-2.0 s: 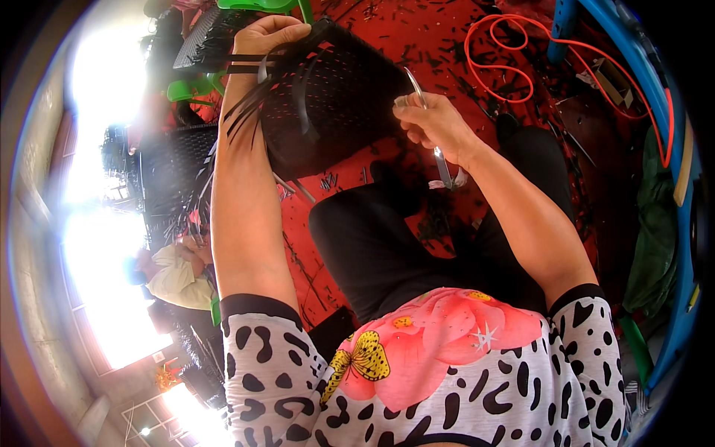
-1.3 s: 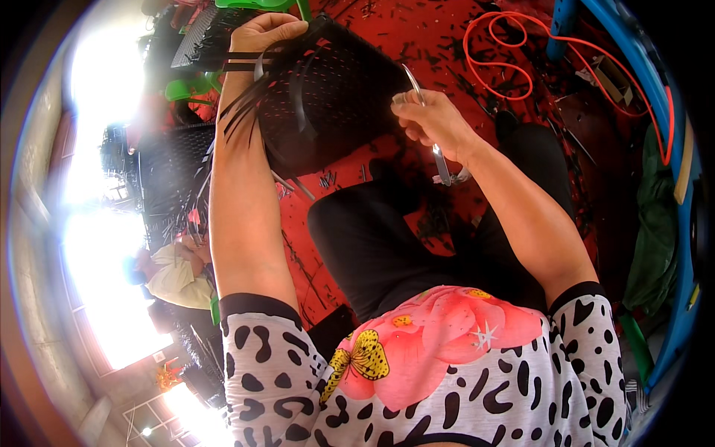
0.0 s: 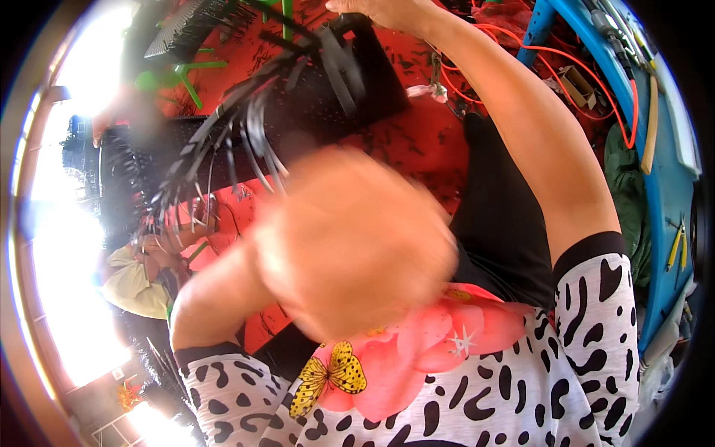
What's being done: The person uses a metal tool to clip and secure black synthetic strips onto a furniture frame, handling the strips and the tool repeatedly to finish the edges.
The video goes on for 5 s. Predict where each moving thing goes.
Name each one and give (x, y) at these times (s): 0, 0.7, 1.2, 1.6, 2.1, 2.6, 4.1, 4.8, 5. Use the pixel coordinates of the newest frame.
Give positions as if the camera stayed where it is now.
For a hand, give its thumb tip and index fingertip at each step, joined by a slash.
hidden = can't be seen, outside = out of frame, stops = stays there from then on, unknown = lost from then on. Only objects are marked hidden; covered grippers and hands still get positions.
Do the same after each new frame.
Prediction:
black woven furniture panel: (307, 95) (302, 71) (282, 53) (285, 39) (286, 37) (283, 39) (283, 40) (278, 46) (272, 55)
curved metal weaving tool: (435, 56) (418, 58) (369, 13) (363, 4) outside outside outside outside (362, 6)
left hand: (353, 186)/(368, 161) outside outside outside outside outside outside outside outside
right hand: (327, 7)/(346, 12) (389, 23)/(390, 31) outside outside outside outside outside outside outside

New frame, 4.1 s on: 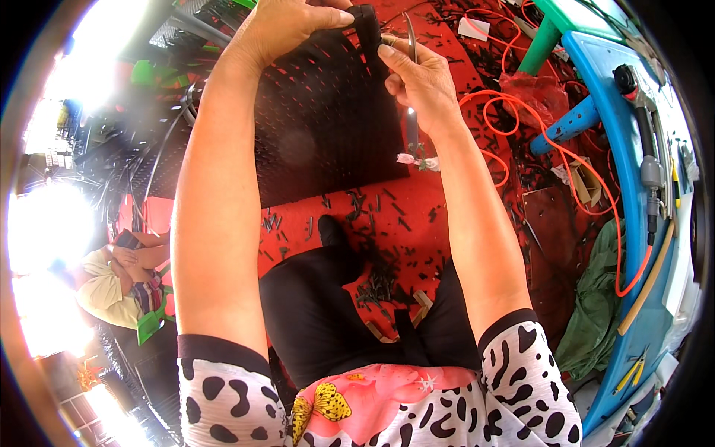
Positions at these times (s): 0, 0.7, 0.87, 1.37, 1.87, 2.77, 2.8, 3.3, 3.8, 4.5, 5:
black woven furniture panel: (307, 121) (300, 130) (291, 144) (302, 236) (285, 313) (310, 317) (309, 317) (317, 315) (320, 313) (319, 310) (303, 315)
curved metal weaving tool: (411, 84) (411, 90) (410, 103) (436, 226) (443, 319) (467, 329) (465, 329) (460, 332) (461, 329) (452, 327) (447, 307)
left hand: (343, 20)/(349, 16) (334, 36)/(337, 28) (328, 51)/(338, 49) (353, 169)/(356, 151) (392, 306)/(393, 290) (396, 336)/(397, 318) (395, 337)/(396, 319) (394, 344)/(394, 323) (397, 344)/(393, 324) (395, 340)/(393, 322) (397, 324)/(394, 311)
right hand: (379, 44)/(375, 39) (373, 54)/(370, 52) (366, 73)/(364, 70) (393, 192)/(405, 171) (413, 300)/(425, 294) (458, 337)/(470, 328) (457, 337)/(468, 327) (452, 338)/(455, 321) (451, 337)/(455, 319) (440, 340)/(446, 325) (435, 314)/(445, 301)

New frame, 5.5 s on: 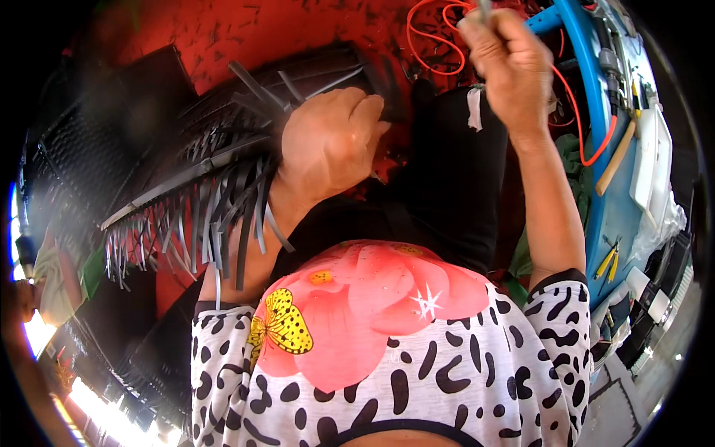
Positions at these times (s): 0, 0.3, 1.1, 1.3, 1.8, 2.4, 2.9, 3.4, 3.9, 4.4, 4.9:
black woven furniture panel: (257, 121) (266, 116) (308, 46) (305, 40) (300, 33) (300, 31) (298, 31) (292, 18) (299, 1) outside outside
curved metal weaving tool: (484, 13) (451, 117) (423, 26) (422, 14) (417, 10) (424, 6) (403, 2) (388, 51) outside outside outside
left hand: (374, 126)/(378, 102) (384, 100)/(387, 84) outside outside outside outside outside outside outside outside outside
right hand: (469, 21)/(470, 30) (436, 101)/(427, 106) (416, 24)/(416, 31) (411, 11)/(415, 20) (410, 10)/(408, 15) (413, 1)/(412, 6) (398, 5)/outside (388, 54)/(381, 44) outside outside outside

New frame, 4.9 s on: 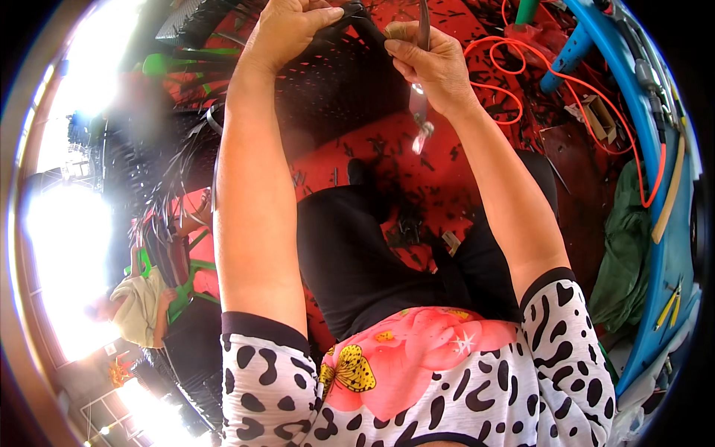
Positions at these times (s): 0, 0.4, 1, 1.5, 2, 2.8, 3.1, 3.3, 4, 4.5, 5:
black woven furniture panel: (318, 92) (314, 98) (320, 104) (324, 104) (325, 104) (331, 105) (330, 104) (330, 103) (330, 100) (332, 117) (341, 159)
curved metal weaving tool: (421, 56) (418, 58) (413, 44) (412, 26) (422, 23) (438, 49) (433, 54) (434, 52) (431, 63) (439, 92) (433, 195)
left hand: (336, 13)/(347, 5) (330, 13)/(337, 6) (339, 24)/(342, 20) (345, 22)/(344, 18) (349, 24)/(349, 22) (350, 24)/(351, 22) (348, 23)/(349, 22) (349, 24)/(350, 21) (351, 27)/(354, 24) (359, 45)/(362, 41) (383, 81)/(387, 74)
right hand: (389, 39)/(385, 30) (390, 4)/(388, 3) outside/(375, 1) outside/(376, 1) (383, 5)/outside (394, 34)/(395, 20) (390, 39)/(391, 25) (392, 38)/(393, 25) (390, 53)/(394, 37) (403, 80)/(407, 63) (413, 152)/(398, 171)

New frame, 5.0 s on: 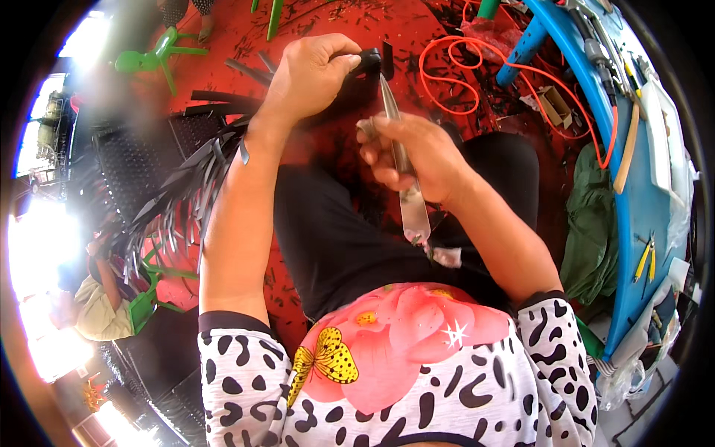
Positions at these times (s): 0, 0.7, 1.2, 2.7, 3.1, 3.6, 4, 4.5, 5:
black woven furniture panel: (307, 129) (324, 153) (332, 156) stops
curved metal weaving tool: (401, 156) (426, 150) (427, 128) (454, 146) (450, 136) (442, 143) (443, 143) (437, 143) (442, 129)
left hand: (353, 53)/(356, 48) (386, 77)/(385, 72) (395, 90)/(391, 95) (401, 87)/(399, 98) stops
right hand: (381, 115)/(366, 135) (405, 119)/(400, 131) (413, 126)/(414, 137) (432, 126)/(426, 124) (427, 114)/(423, 111) (425, 119)/(423, 119) (421, 123)/(419, 121) (413, 124)/(413, 125) (415, 115)/(414, 115)

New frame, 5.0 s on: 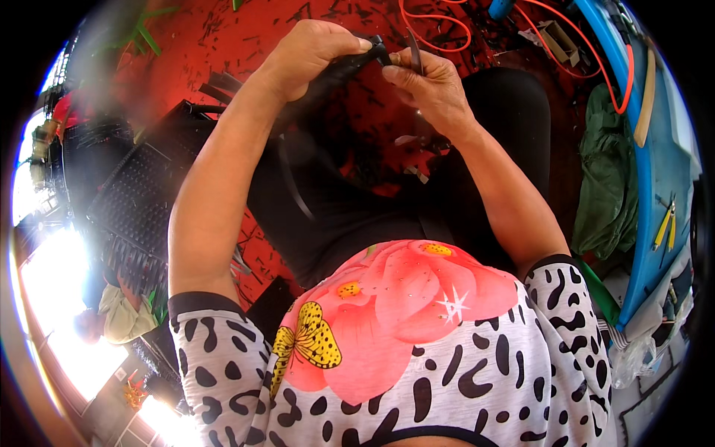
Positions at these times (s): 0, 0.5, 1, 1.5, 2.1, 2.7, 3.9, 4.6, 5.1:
black woven furniture panel: (296, 121) (296, 120) (307, 117) (310, 124) (317, 134) (314, 138) (327, 145) stops
curved metal weaving tool: (419, 76) (420, 68) (420, 56) (428, 47) (432, 34) (418, 35) (415, 84) (416, 76) (417, 82)
left hand: (363, 38)/(365, 47) (363, 39)/(367, 47) (367, 37)/(369, 47) (369, 47)/(367, 57) (379, 56)/(376, 62) (373, 53)/(371, 55) (366, 54)/(367, 58) (363, 55)/(361, 66) (370, 53)/(364, 66)
right hand: (384, 64)/(384, 65) (384, 61)/(389, 65) (387, 45)/(387, 48) (392, 50)/(390, 31) (389, 26)/(397, 24) (383, 34)/(393, 35) (370, 55)/(374, 60) (378, 64)/(371, 66) (382, 64)/(384, 69)

